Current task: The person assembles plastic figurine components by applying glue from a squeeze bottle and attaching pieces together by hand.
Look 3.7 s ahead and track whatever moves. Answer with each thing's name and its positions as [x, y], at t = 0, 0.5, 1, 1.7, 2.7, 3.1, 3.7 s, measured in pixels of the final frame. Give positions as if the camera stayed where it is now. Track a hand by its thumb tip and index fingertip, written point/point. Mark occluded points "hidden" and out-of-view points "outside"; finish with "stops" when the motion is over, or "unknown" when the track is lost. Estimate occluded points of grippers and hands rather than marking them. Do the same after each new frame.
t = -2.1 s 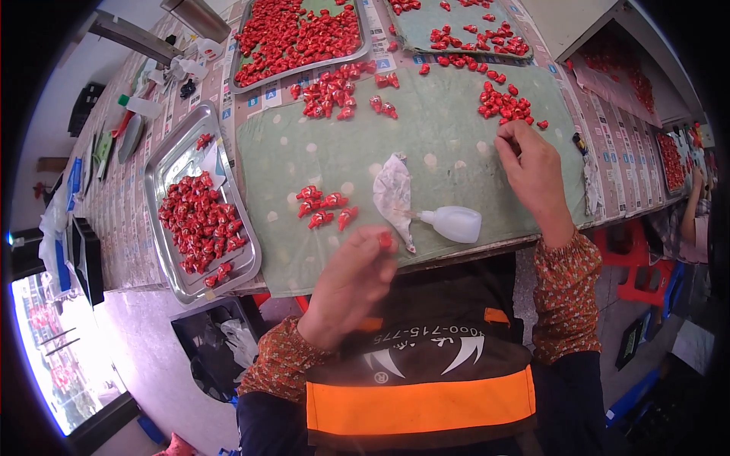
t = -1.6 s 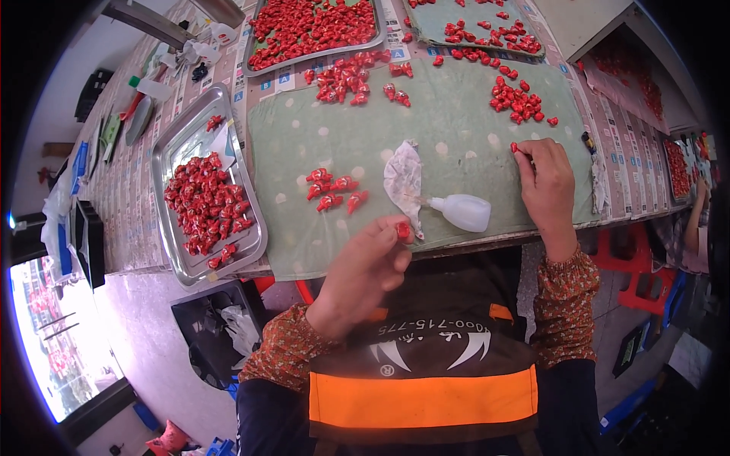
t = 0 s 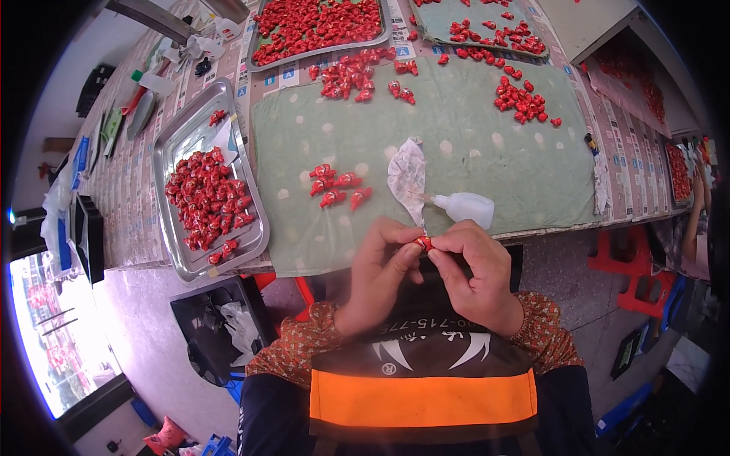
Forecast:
red figurine body piece: [420, 243] [414, 252] [424, 266] [426, 271] [421, 266] [349, 222] [338, 215]
small red figurine head piece: [427, 243] [425, 253] [430, 267] [431, 273] [427, 266] [360, 224] [349, 211]
left hand: [414, 248]/[415, 233] [412, 258]/[414, 242] [417, 271]/[422, 257] [420, 279]/[422, 263] [415, 271]/[420, 258] [355, 229]/[351, 216] [362, 108]/[358, 96]
right hand: [438, 252]/[442, 245] [437, 261]/[442, 253] [437, 268]/[444, 266] [437, 271]/[443, 268] [435, 266]/[442, 265] [442, 251]/[441, 252] [470, 227]/[477, 223]

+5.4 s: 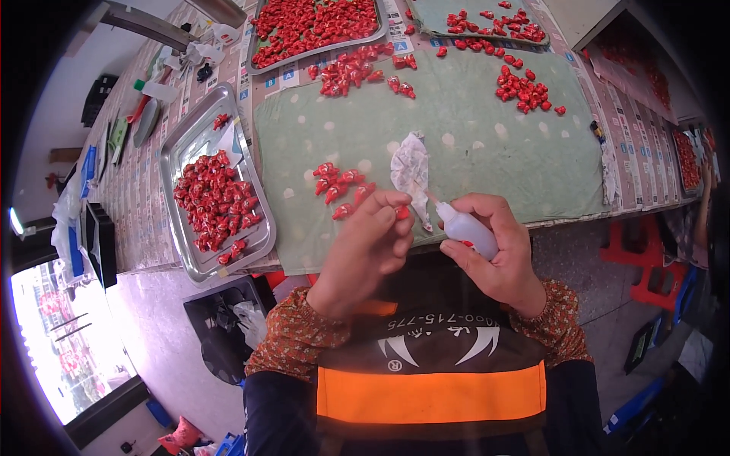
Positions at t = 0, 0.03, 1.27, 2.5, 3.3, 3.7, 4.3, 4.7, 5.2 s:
white squeeze glue bottle: [469, 233] [467, 233] [466, 270] hidden [463, 266] [466, 264] [473, 203] [464, 194] [466, 196]
left hand: [388, 210]/[400, 205] [388, 208]/[402, 202] [387, 221]/[405, 222] [390, 221]/[404, 227] [385, 221]/[392, 211] [386, 223]/[394, 211] [376, 217]/[392, 211] [372, 213]/[389, 210] [374, 209]/[392, 206]
right hand: [450, 244]/[460, 201] [450, 245]/[460, 203] [446, 275]/[452, 248] unknown

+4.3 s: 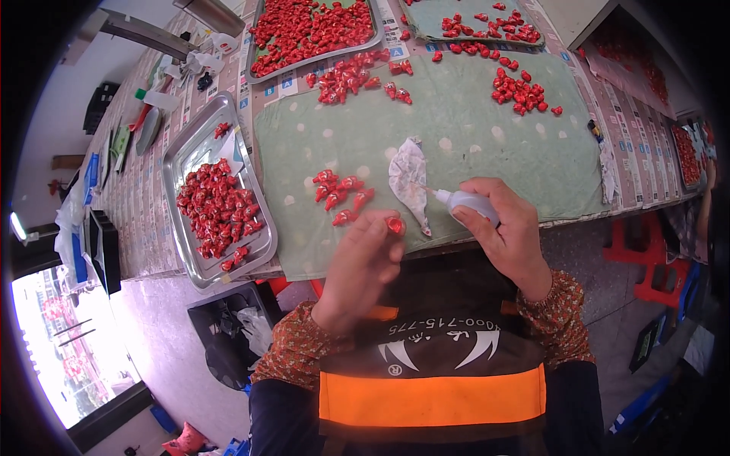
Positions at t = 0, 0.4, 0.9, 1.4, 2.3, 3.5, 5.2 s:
red figurine body piece: [395, 226] [391, 223] [395, 219] [401, 219] [411, 220] [422, 245] [429, 265]
small red figurine head piece: hidden hidden [515, 109] [514, 120] [513, 141] [428, 248] hidden
right hand: [459, 212]/[470, 192] [477, 181]/[485, 167] [525, 113]/[526, 106] [515, 141]/[525, 144] [522, 150]/[523, 143] [436, 255]/[441, 247] unknown

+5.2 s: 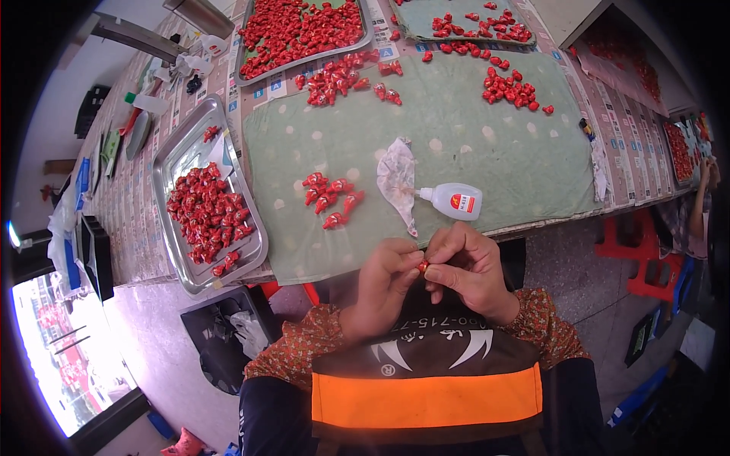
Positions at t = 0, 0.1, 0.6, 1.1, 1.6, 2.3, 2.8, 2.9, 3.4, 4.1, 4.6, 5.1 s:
white squeeze glue bottle: [455, 201] [455, 201] [455, 201] [455, 201] [455, 201] [455, 201] [455, 201] [455, 201] [447, 200] [446, 202] [470, 222] [460, 241]
red figurine body piece: [421, 267] [421, 267] [420, 267] [414, 262] [416, 265] [371, 211] [362, 206] stops
small red figurine head piece: hidden hidden [424, 268] [421, 264] [422, 265] [381, 213] [373, 203] stops
red figurine body piece: hidden hidden hidden hidden hidden hidden hidden hidden hidden hidden [387, 193] [394, 223]
left hand: [415, 273]/[413, 261] [415, 273]/[413, 261] [414, 273]/[413, 261] [407, 271]/[415, 254] [408, 269]/[418, 253] [368, 217]/[372, 202] [326, 124]/[322, 113] [325, 103]/[317, 95] [335, 103]/[319, 93] [328, 112]/[323, 100] [372, 194]/[385, 190] [380, 216]/[394, 226]

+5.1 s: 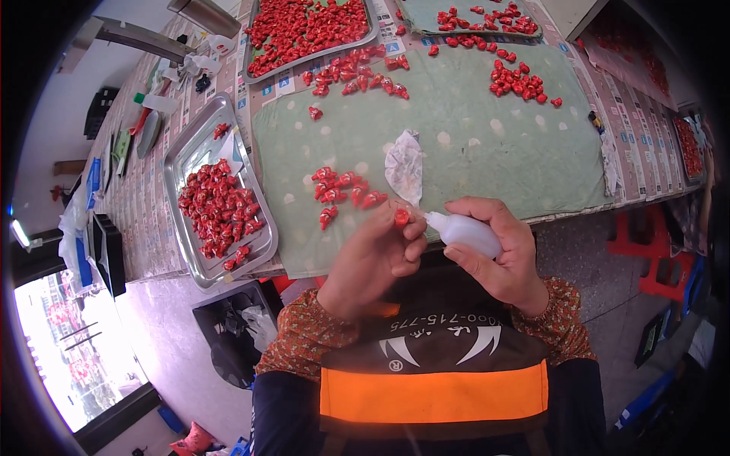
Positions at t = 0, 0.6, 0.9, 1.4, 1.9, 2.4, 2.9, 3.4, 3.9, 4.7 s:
white squeeze glue bottle: [468, 234] [477, 263] [470, 265] [468, 263] [468, 258] [467, 260] [466, 262] [467, 261] [478, 205] [463, 194]
left hand: [387, 210]/[402, 220] [388, 220]/[404, 214] [390, 223]/[406, 222] [392, 227]/[408, 225] [396, 225]/[409, 225] [393, 224]/[404, 220] [390, 224]/[394, 212] [390, 227]/[392, 212] [380, 219]/[390, 208] [378, 212]/[389, 201]
right hand: [452, 251]/[458, 209] [456, 269]/[470, 240] [452, 271]/[462, 245] [451, 268]/[458, 243] [453, 261]/[462, 237] unknown

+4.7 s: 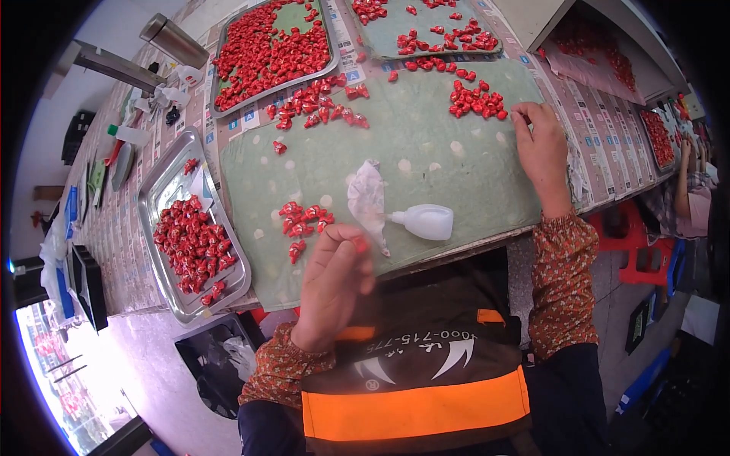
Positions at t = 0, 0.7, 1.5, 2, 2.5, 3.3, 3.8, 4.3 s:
red figurine body piece: [359, 244] [365, 244] [385, 246] [386, 258] [390, 264] [399, 281] stops
small red figurine head piece: hidden [497, 133] [401, 246] [394, 258] [399, 262] [404, 280] stops
left hand: [344, 243]/[355, 232] [350, 243]/[362, 234] [366, 248]/[377, 237] [375, 265]/[377, 251] [380, 272]/[378, 261] [390, 287]/[391, 276] [394, 287]/[393, 278] [392, 284]/[391, 272]
right hand: [516, 117]/[519, 111] [503, 140]/[508, 131] [415, 253]/[416, 243] [400, 271]/[404, 263] [405, 275]/[407, 265] [407, 282]/[415, 275] stops

